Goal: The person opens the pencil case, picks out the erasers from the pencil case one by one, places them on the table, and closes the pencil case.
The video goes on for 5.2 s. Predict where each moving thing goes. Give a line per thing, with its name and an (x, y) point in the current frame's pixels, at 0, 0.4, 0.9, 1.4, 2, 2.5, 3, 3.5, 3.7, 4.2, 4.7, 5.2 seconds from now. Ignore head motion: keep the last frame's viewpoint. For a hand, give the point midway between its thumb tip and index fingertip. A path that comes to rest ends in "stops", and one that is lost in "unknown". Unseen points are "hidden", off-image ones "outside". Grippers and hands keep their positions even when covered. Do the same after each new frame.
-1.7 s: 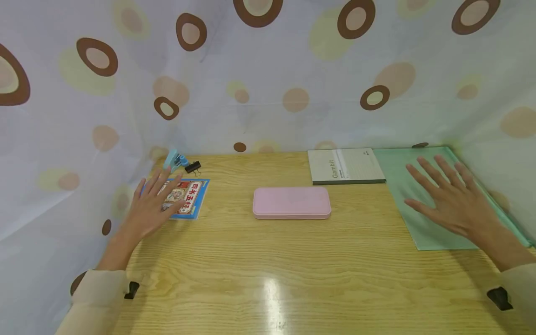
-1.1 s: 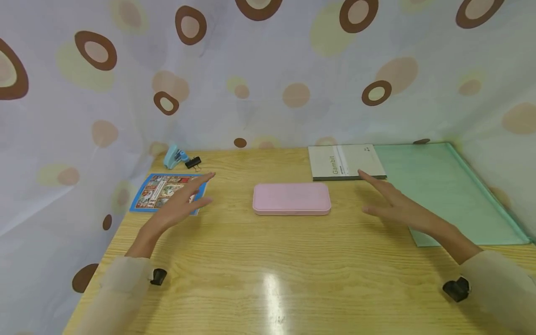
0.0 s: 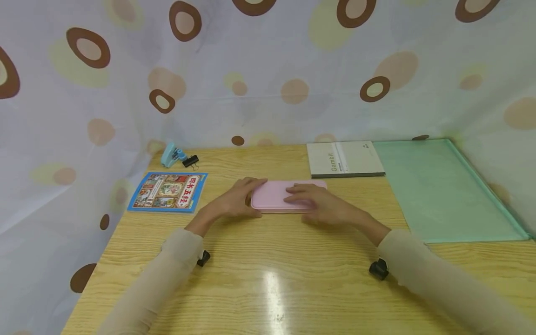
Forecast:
left hand: (271, 195) (271, 195) (269, 191) (269, 189) (268, 188) (269, 194) (269, 194) (260, 186) stops
right hand: (300, 207) (298, 202) (294, 196) (294, 193) (292, 191) (306, 191) (323, 167) (326, 156) (325, 162) (320, 169) (303, 188) (300, 190)

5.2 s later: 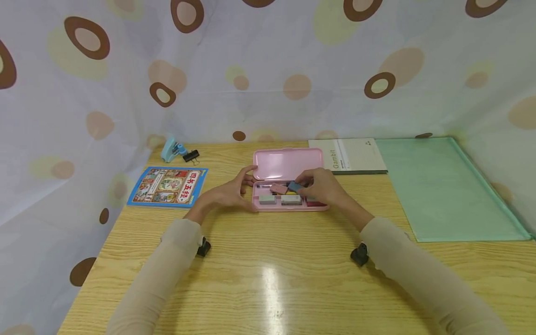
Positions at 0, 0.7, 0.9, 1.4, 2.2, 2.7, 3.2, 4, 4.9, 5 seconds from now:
dark blue eraser: (296, 187) (316, 173) (329, 171) (339, 181) stops
light pink eraser: (279, 188) (279, 188) (279, 188) (279, 188) (279, 188) (279, 188) (277, 188) (286, 183) (359, 177) (361, 179)
right hand: (302, 187) (322, 175) (334, 172) (344, 179) (322, 174) (294, 182) (280, 188) (290, 183) (358, 177) (361, 178)

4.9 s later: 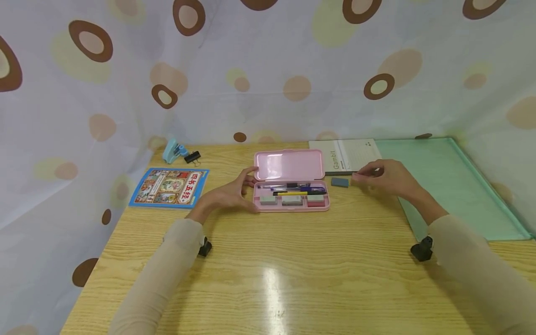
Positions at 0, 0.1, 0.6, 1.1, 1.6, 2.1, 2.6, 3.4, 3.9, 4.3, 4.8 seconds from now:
pale green eraser: (315, 198) (315, 198) (315, 198) (315, 198) (315, 198) (318, 198) (338, 189) stops
right hand: (358, 177) (361, 179) (360, 178) (333, 187) (321, 196) (324, 198) (343, 189) (342, 189) (318, 192) (300, 196) (304, 198)

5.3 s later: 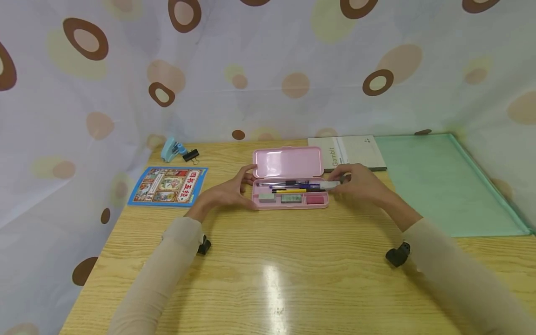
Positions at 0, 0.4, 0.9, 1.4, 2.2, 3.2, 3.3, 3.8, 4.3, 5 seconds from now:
white eraser: (330, 185) (358, 184) (365, 188) stops
red eraser: (315, 199) (315, 199) (315, 199) (315, 199) (315, 200) (314, 199) (317, 198) (338, 193) (339, 198) hidden
right hand: (335, 186) (362, 184) (369, 187) (349, 187) (324, 197) (320, 197) (321, 194) (344, 189) (345, 193) (312, 193)

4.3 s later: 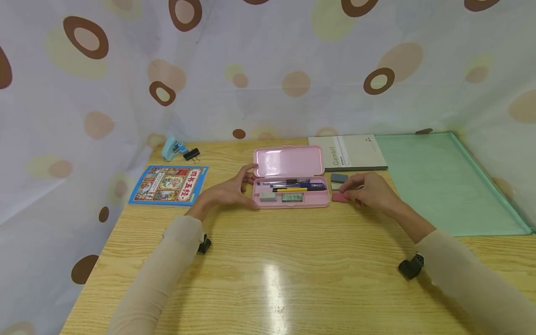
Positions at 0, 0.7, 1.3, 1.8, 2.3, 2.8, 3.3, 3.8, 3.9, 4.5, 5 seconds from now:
green patterned eraser: (292, 197) (292, 197) (289, 199) (289, 200) (288, 200) (295, 198) (336, 192) (365, 198) stops
right hand: (346, 192) (312, 192) (300, 200) (298, 197) (297, 196) (303, 193) (344, 187) (371, 194) (373, 194) (372, 189) (341, 186)

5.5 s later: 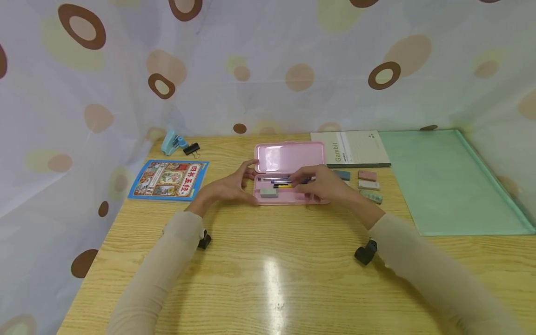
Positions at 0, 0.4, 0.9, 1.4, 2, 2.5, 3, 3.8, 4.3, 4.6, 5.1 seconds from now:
pale green eraser: (269, 192) (268, 191) (270, 192) (302, 187) (346, 200) (346, 206) (346, 206) (346, 206) (346, 206) (346, 206) hidden
light blue eraser: hidden hidden hidden (269, 194) (269, 194) (269, 194) (269, 194) (267, 197) (266, 198) (266, 198) (304, 189)
right hand: (298, 185) (278, 189) (279, 192) (309, 188) (352, 200) (339, 193) (298, 192) (280, 197) (277, 194) (278, 194) (312, 186)

